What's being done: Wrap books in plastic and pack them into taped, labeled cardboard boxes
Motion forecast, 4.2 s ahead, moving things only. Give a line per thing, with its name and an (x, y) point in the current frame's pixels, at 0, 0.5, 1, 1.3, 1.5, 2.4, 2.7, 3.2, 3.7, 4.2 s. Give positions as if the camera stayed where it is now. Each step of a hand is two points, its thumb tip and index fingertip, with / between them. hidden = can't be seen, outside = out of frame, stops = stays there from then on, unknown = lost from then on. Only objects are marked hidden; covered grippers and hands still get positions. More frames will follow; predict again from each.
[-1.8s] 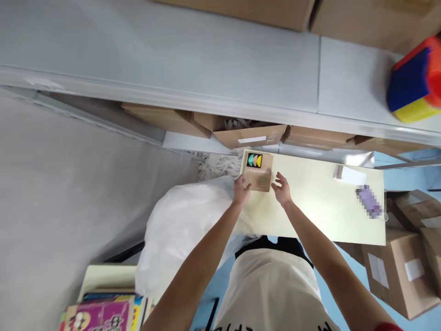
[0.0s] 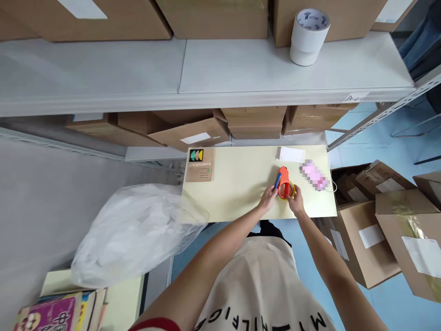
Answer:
translucent plastic wrapping sheet: hidden hidden hidden hidden hidden (133, 227) (125, 227) (94, 244) (192, 214) (219, 203)
left hand: (280, 186)/(281, 186) (280, 185)/(281, 182) (252, 198)/(252, 192) (206, 220)/(206, 213) (170, 235)/(166, 230) (95, 246)/(112, 226) (74, 246)/(94, 227) (57, 252)/(67, 228) (136, 225)/(140, 224) (176, 194)/(172, 182)

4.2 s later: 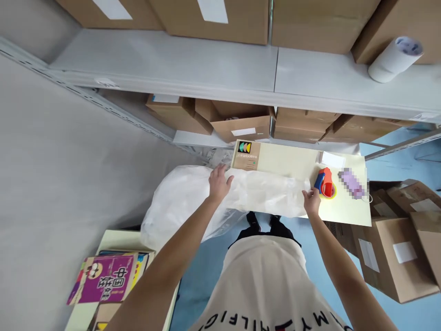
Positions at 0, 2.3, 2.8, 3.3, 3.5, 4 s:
brown book with colorful semicircles: (246, 155) (260, 151) (292, 190) (296, 192) stops
right hand: (304, 187)/(309, 189) (271, 165)/(272, 155) (304, 201)/(301, 191) (307, 202)/(308, 195) (306, 202)/(312, 194) (304, 198)/(307, 195)

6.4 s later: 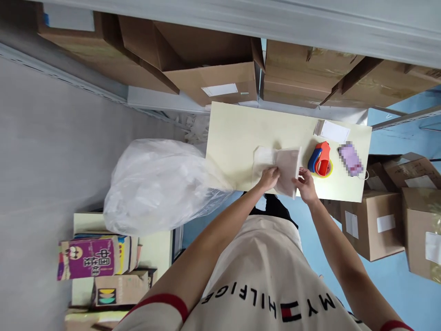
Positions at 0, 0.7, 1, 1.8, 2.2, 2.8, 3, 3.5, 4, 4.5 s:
brown book with colorful semicircles: (287, 172) (262, 167) (262, 167) (227, 126) (226, 125) (230, 125) stops
translucent plastic wrapping sheet: (278, 170) (262, 167) (262, 167) (229, 127) stops
left hand: (279, 171)/(281, 170) (251, 162)/(253, 164) (251, 167)/(250, 165) (212, 133)/(216, 132) (210, 131)/(215, 131) (200, 154)/(200, 151) (206, 193)/(205, 188) (190, 286)/(190, 267) outside outside/(155, 316)
right hand: (292, 179)/(296, 171) (264, 178)/(271, 168) (270, 179)/(276, 171) (237, 144)/(243, 134) (237, 142)/(241, 132) (250, 160)/(253, 146) (253, 183)/(251, 170) (207, 256)/(212, 234) (175, 330)/(178, 312) (150, 304)/(153, 293)

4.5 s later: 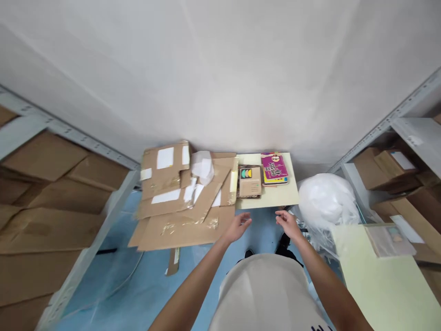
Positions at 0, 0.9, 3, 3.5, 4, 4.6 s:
small cardboard box with white labels: (165, 166) (165, 166) (177, 181) (205, 189) (213, 198) (213, 194)
left hand: (252, 219)/(250, 216) (264, 197)/(261, 195) (163, 193)/(156, 191) (183, 198)/(180, 194) (193, 203)/(192, 204) (188, 198)/(187, 192)
right hand: (273, 217)/(272, 214) (277, 197)/(275, 195) (186, 187)/(193, 180) (222, 206)/(227, 196) unknown

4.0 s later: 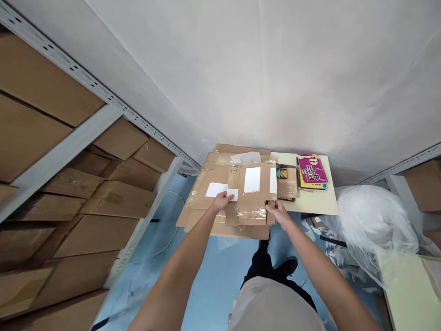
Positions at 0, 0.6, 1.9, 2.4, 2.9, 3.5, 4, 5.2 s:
small cardboard box with white labels: (251, 191) (257, 188) (292, 186) outside outside outside outside outside
left hand: (234, 194)/(232, 194) (229, 188)/(228, 182) (291, 188)/(289, 189) outside outside outside outside outside

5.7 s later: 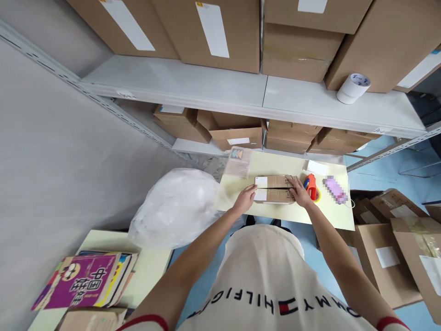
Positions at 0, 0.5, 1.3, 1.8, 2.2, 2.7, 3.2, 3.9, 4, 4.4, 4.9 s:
orange and blue tape dispenser: (311, 188) (311, 188) (309, 181) (286, 190) (288, 191) (293, 193) (292, 193) (314, 198) (310, 197) (306, 198) (305, 200)
left hand: (253, 193)/(259, 186) (266, 202)/(268, 186) (270, 204)/(274, 190) (273, 205)/(275, 192) (273, 184)/(273, 187) (246, 186)/(247, 188) (251, 186)/(245, 180) (258, 204)/(265, 179) (258, 204)/(265, 179) (292, 211)/(294, 189) (293, 215)/(295, 197)
right hand: (289, 190)/(288, 181) (283, 204)/(288, 186) (308, 187)/(311, 180) (289, 181)/(289, 187) (291, 183)/(291, 189) (297, 188)/(297, 190) (297, 187)/(295, 190) (316, 191)/(314, 193) (317, 192)/(315, 194) (312, 192)/(310, 196) (303, 197)/(311, 200)

